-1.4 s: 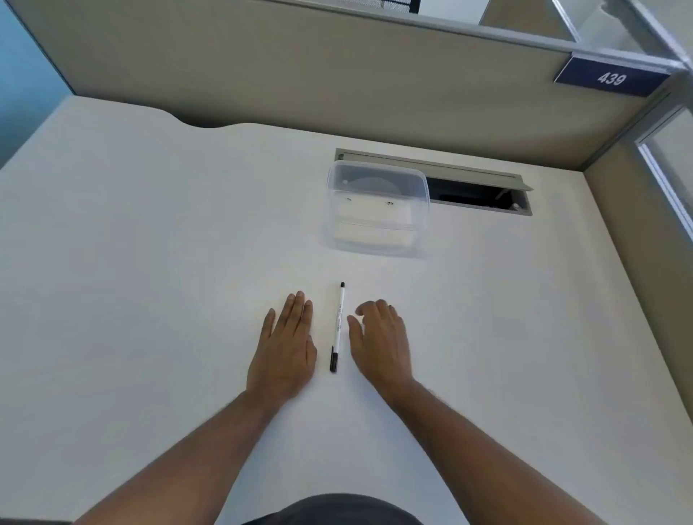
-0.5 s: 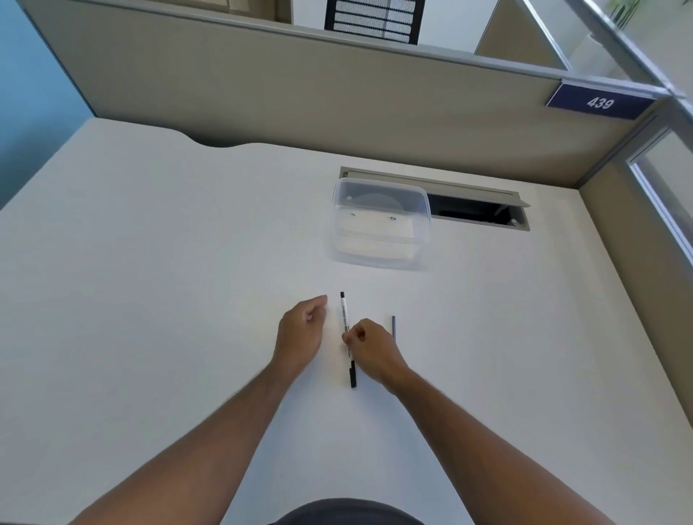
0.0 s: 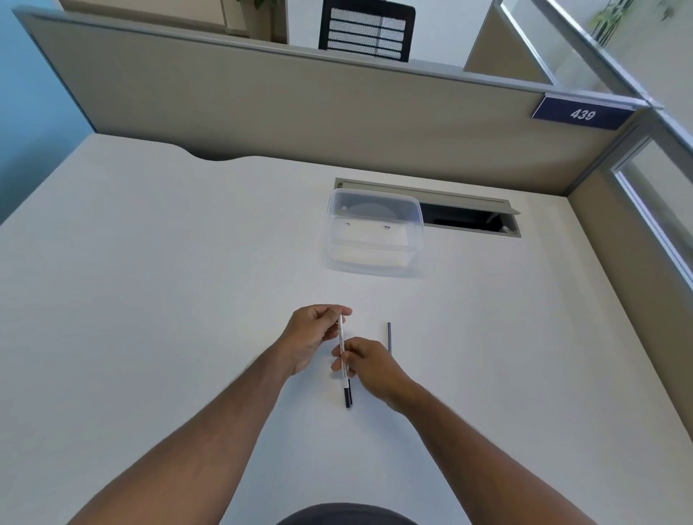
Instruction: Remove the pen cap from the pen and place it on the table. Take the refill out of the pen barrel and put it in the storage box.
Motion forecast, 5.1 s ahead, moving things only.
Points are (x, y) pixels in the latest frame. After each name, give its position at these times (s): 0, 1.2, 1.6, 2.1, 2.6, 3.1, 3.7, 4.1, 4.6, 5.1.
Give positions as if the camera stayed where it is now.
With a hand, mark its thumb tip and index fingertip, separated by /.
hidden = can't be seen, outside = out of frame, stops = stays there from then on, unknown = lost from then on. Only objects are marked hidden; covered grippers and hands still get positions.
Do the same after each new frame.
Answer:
white pen barrel with black end: (344, 360) (360, 373) (366, 353) (373, 315) (382, 312) (400, 282) (347, 350) (347, 339) stops
small black pen cap: hidden (321, 314) (326, 320) (333, 327) stops
thin dark pen refill: hidden hidden hidden hidden (359, 320) (349, 334) (349, 334) (351, 331) (353, 328) (374, 252)
left hand: (337, 311)/(350, 314) (320, 298)/(324, 303) (318, 307)/(315, 310) (304, 341)/(305, 320) stops
right hand: (351, 354)/(335, 358) (354, 358)/(356, 346) (376, 355)/(360, 342) (366, 319)/(364, 325) (373, 314)/(372, 323) (385, 284)/(385, 300) (338, 351)/(355, 341) (339, 339)/(353, 335) (369, 340)/(366, 341) (386, 255)/(384, 251)

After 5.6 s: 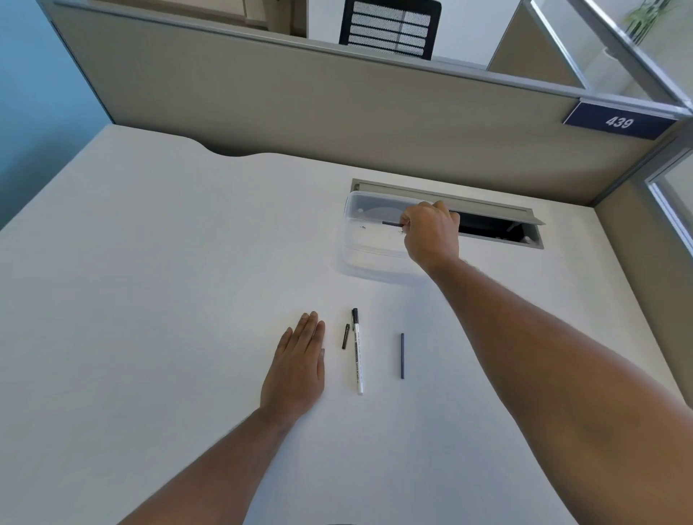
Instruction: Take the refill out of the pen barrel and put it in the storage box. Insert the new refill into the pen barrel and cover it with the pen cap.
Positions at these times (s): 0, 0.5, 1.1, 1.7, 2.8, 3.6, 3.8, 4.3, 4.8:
white pen barrel with black end: (358, 351) (358, 351) (358, 351) (365, 343) (377, 322) (357, 347) (362, 350) (366, 354) (366, 357)
thin dark pen refill: (396, 224) (385, 267) stops
thin blue-grey pen refill: (402, 356) (402, 356) (402, 356) (402, 356) (402, 356) (399, 336) (405, 305) (399, 293) (396, 292)
left hand: (316, 349)/(319, 326) (316, 349)/(319, 326) (317, 350)/(318, 328) (326, 339)/(336, 309) (358, 335)/(364, 325) (357, 343)/(365, 344) (364, 348)/(370, 346) (369, 351)/(375, 352) (369, 354)/(375, 355)
right hand: (424, 230)/(406, 226) (422, 234)/(405, 227) (368, 346)/(375, 350) (376, 362)/(376, 367) (400, 304)/(393, 314) (403, 343)/(404, 348) (411, 299)/(408, 295) (401, 287)/(406, 266) (389, 293)/(398, 261)

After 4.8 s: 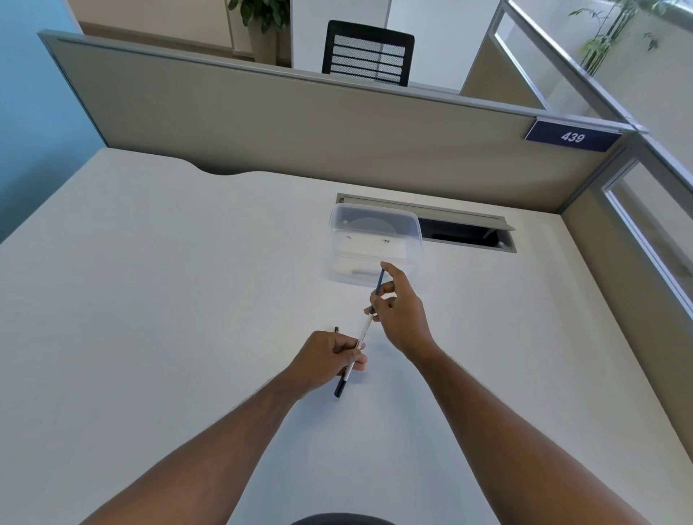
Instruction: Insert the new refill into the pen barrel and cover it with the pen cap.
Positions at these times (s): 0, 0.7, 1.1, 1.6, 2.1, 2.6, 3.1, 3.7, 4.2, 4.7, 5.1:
white pen barrel with black end: (354, 355) (354, 355) (343, 347) (313, 339) (321, 340) (336, 339) (340, 344) (345, 348) stops
small black pen cap: (336, 330) (336, 330) (335, 331) (335, 332) (348, 314) (362, 292) (359, 299) (362, 305) hidden hidden hidden
left hand: (357, 351)/(362, 353) (359, 348)/(365, 348) (345, 341)/(352, 340) (317, 335)/(324, 332) (323, 337)/(328, 332) (339, 335)/(343, 334) (342, 341)/(348, 340) (348, 343)/(354, 344) stops
right hand: (373, 294)/(380, 264) (374, 303)/(381, 276) (379, 318)/(363, 303) (334, 343)/(331, 324) (352, 347)/(358, 345) (370, 295)/(367, 294) (370, 291)/(361, 296) (368, 298)/(356, 300) (362, 304)/(358, 309) stops

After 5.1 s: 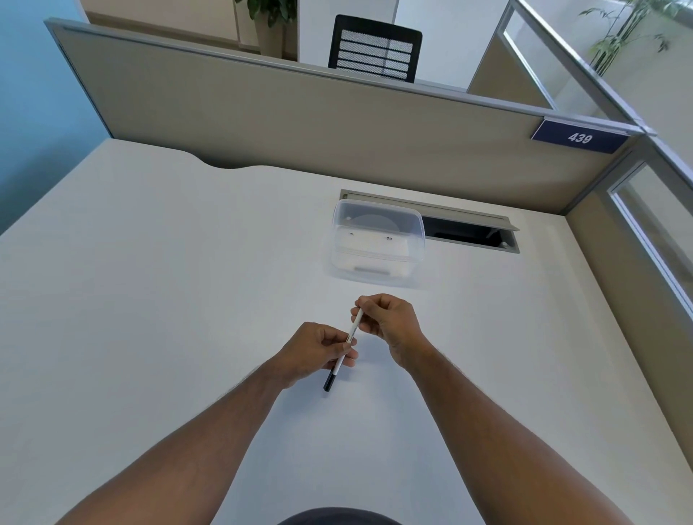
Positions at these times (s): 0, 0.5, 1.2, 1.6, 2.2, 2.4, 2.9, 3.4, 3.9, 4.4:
white pen barrel with black end: (344, 349) (343, 348) (345, 350) (344, 349) (344, 347) (345, 348) (346, 347) (353, 346) (359, 352) (360, 354)
left hand: (350, 343)/(355, 344) (348, 342)/(353, 343) (350, 345)/(354, 346) (350, 343)/(352, 346) (351, 341)/(352, 344) (353, 341)/(352, 346) (355, 340)/(353, 345) (353, 338)/(355, 344) (332, 328)/(341, 319) (327, 336)/(334, 315)
right hand: (361, 301)/(358, 308) (364, 300)/(353, 302) (360, 302)/(360, 313) (362, 306)/(357, 310) (363, 301)/(359, 309) (363, 301)/(365, 312) (364, 301)/(360, 307) (358, 318)/(360, 333) (358, 329)/(363, 329) (363, 328)/(371, 335)

